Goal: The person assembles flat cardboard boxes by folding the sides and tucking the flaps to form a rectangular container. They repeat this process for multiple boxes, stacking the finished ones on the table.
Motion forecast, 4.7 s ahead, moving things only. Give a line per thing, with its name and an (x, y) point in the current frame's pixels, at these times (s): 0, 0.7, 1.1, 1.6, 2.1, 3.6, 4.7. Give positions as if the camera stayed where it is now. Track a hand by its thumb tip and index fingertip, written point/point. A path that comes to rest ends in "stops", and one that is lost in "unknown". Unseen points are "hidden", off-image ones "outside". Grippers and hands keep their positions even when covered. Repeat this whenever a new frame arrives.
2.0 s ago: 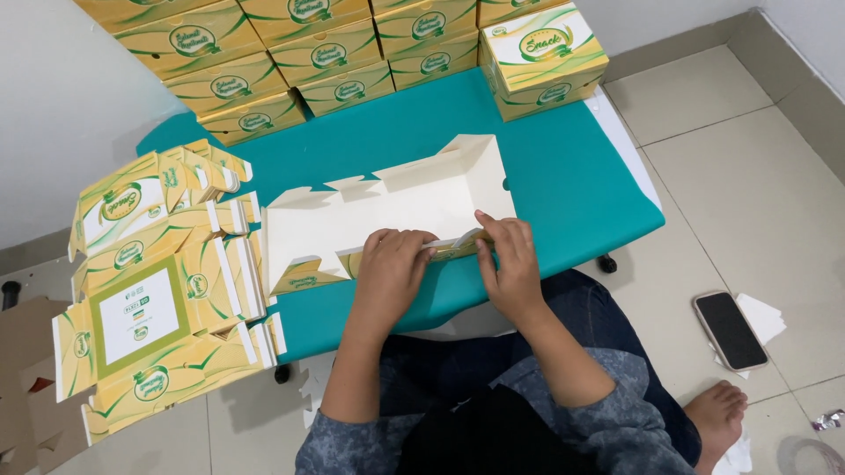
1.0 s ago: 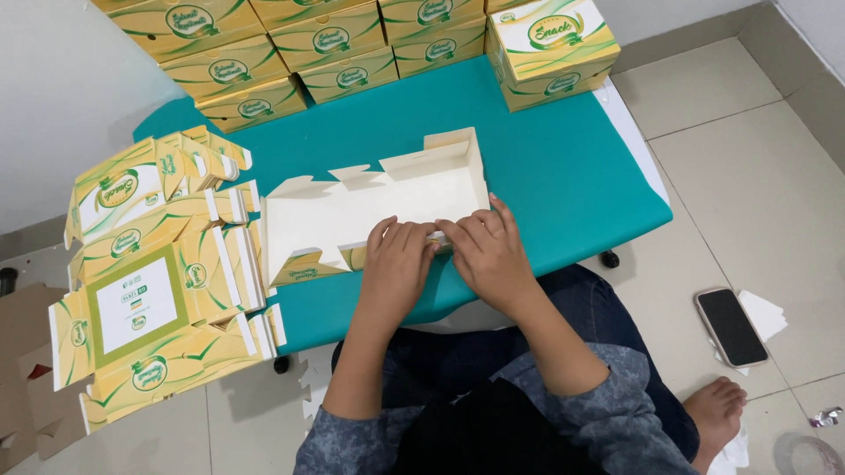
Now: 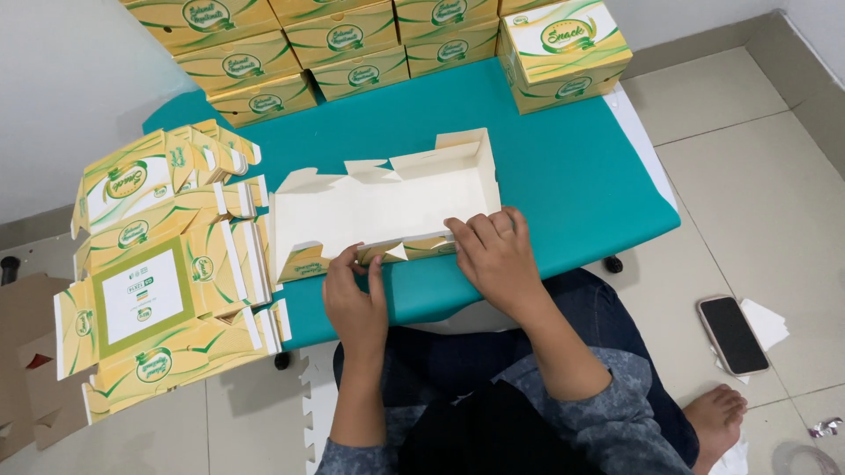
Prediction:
yellow cardboard snack box: (385, 207) (384, 205) (380, 197) (387, 194) (386, 189) (443, 132) (456, 135)
left hand: (375, 260)/(359, 246) (390, 259)/(388, 249) (412, 245)/(413, 235) (433, 241)/(439, 229) (445, 242)/(444, 236) (387, 207)/(391, 194) (405, 203)/(408, 194)
right hand: (459, 240)/(448, 221) (457, 238)/(448, 220) (457, 238)/(447, 223) (455, 239)/(448, 224) (473, 235)/(463, 210) (466, 180)/(459, 173) (449, 194)/(456, 186)

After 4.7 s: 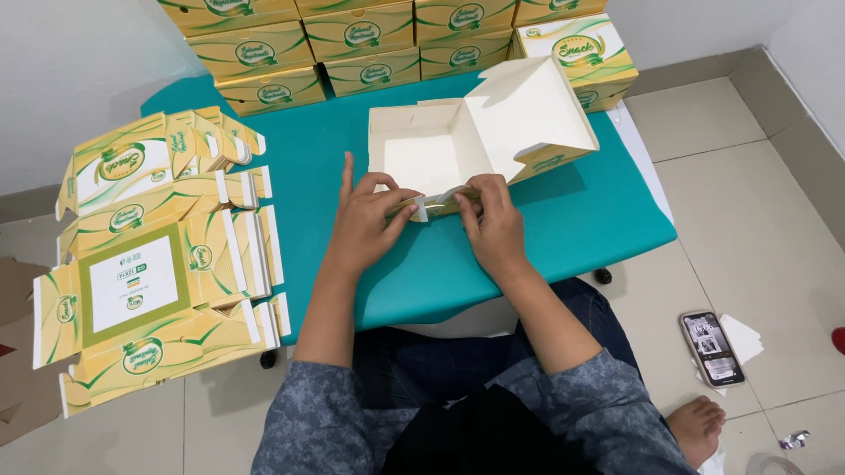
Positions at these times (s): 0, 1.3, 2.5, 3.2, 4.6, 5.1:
yellow cardboard snack box: (473, 140) (457, 137) (460, 137) (431, 150) (423, 171) (431, 192)
left hand: (418, 204)/(421, 195) (397, 202)/(390, 195) (415, 203)/(414, 206) (312, 171)/(323, 160) (365, 188)/(354, 155) (394, 206)/(362, 151)
right hand: (460, 197)/(468, 190) (442, 209)/(426, 195) (441, 210)/(427, 198) (480, 175)/(478, 192) (472, 131)/(464, 88) (481, 178)/(472, 119)

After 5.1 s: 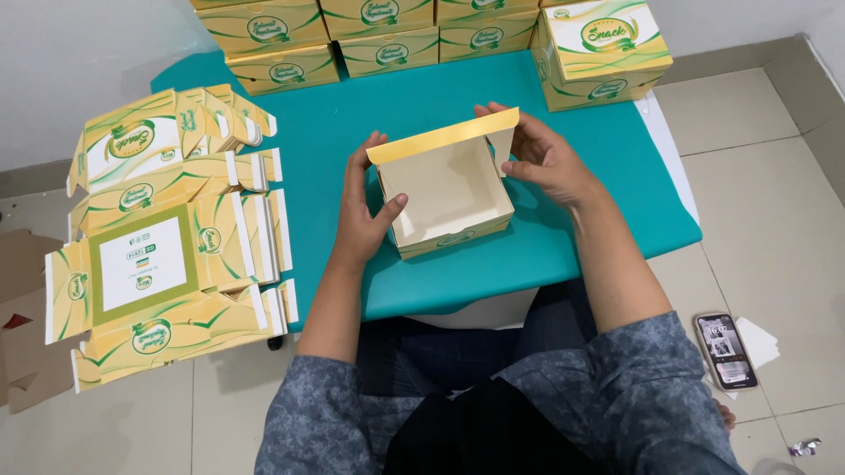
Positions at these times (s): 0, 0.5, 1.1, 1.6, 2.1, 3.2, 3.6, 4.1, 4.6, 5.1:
yellow cardboard snack box: (445, 182) (441, 184) (444, 186) (443, 168) (446, 162) (447, 146) (446, 145) (448, 146) (447, 146) (462, 143)
left hand: (407, 195)/(375, 136) (398, 192)/(376, 137) (389, 190)/(370, 135) (387, 185)/(373, 133) (409, 207)/(385, 133) (405, 181)/(399, 182) (402, 182)/(398, 185) (402, 178)/(390, 150) (410, 188)/(407, 183) (423, 199)/(396, 158)
right hand: (498, 169)/(492, 106) (497, 172)/(492, 109) (500, 175)/(491, 114) (495, 165)/(487, 113) (511, 168)/(496, 124) (507, 168)/(508, 162) (510, 168)/(506, 162) (511, 169)/(504, 164) (497, 175)/(504, 167) (489, 181)/(492, 152)

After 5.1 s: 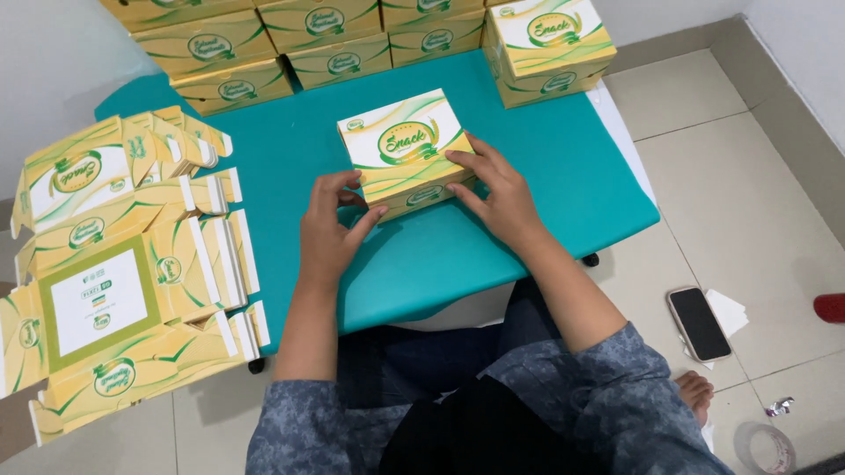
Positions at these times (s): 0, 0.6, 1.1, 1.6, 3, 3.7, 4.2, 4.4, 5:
yellow cardboard snack box: (408, 153) (572, 8) outside (569, 15) stops
flat yellow snack box blank: (90, 259) (90, 259) (90, 259) (90, 259) (71, 284) outside outside (247, 177) (387, 183)
left hand: (386, 209)/(353, 171) (388, 207)/(379, 182) (381, 202)/(381, 188) (383, 249)/(379, 227) (198, 380)/(195, 349) outside outside (178, 366)/(157, 349) (345, 319)/(384, 337)
right hand: (451, 185)/(450, 156) (600, 64)/(617, 27) (618, 26)/outside (439, 265)/(425, 231) (428, 256)/(416, 229) (427, 259)/(416, 229) (409, 268)/(395, 229) (395, 292)/(385, 220) (470, 310)/(454, 272)

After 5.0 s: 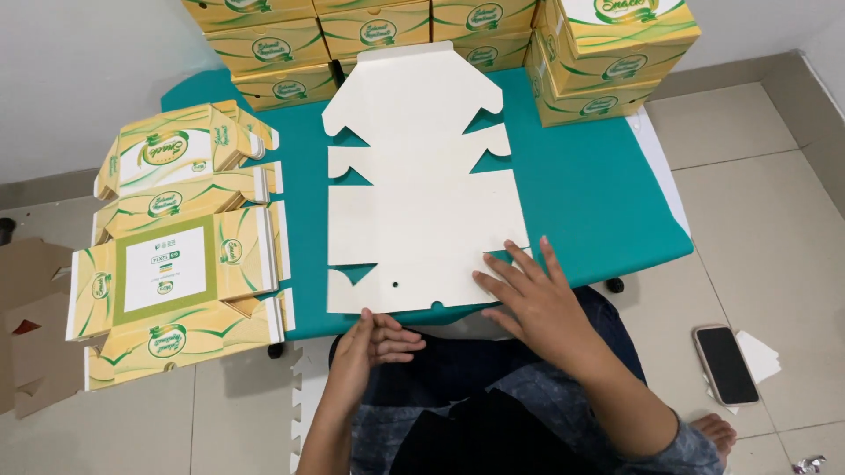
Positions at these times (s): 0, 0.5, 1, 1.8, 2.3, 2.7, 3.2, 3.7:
flat yellow snack box blank: (420, 182) (425, 180) (428, 181) (432, 184) (430, 184) (434, 187) (430, 211) (434, 211)
left hand: (365, 308)/(400, 330) (463, 298)/(440, 245) (463, 316)/(437, 245) (437, 338)/(395, 264) (436, 330)/(407, 261) (416, 303)/(410, 272) (392, 238)/(389, 195) (475, 298)/(433, 232)
right hand: (486, 313)/(475, 275) (483, 217)/(482, 212) (436, 295)/(441, 258) (406, 305)/(398, 274) (471, 282)/(467, 250) (477, 275)/(463, 258) (448, 200)/(438, 181) (450, 245)/(440, 213)

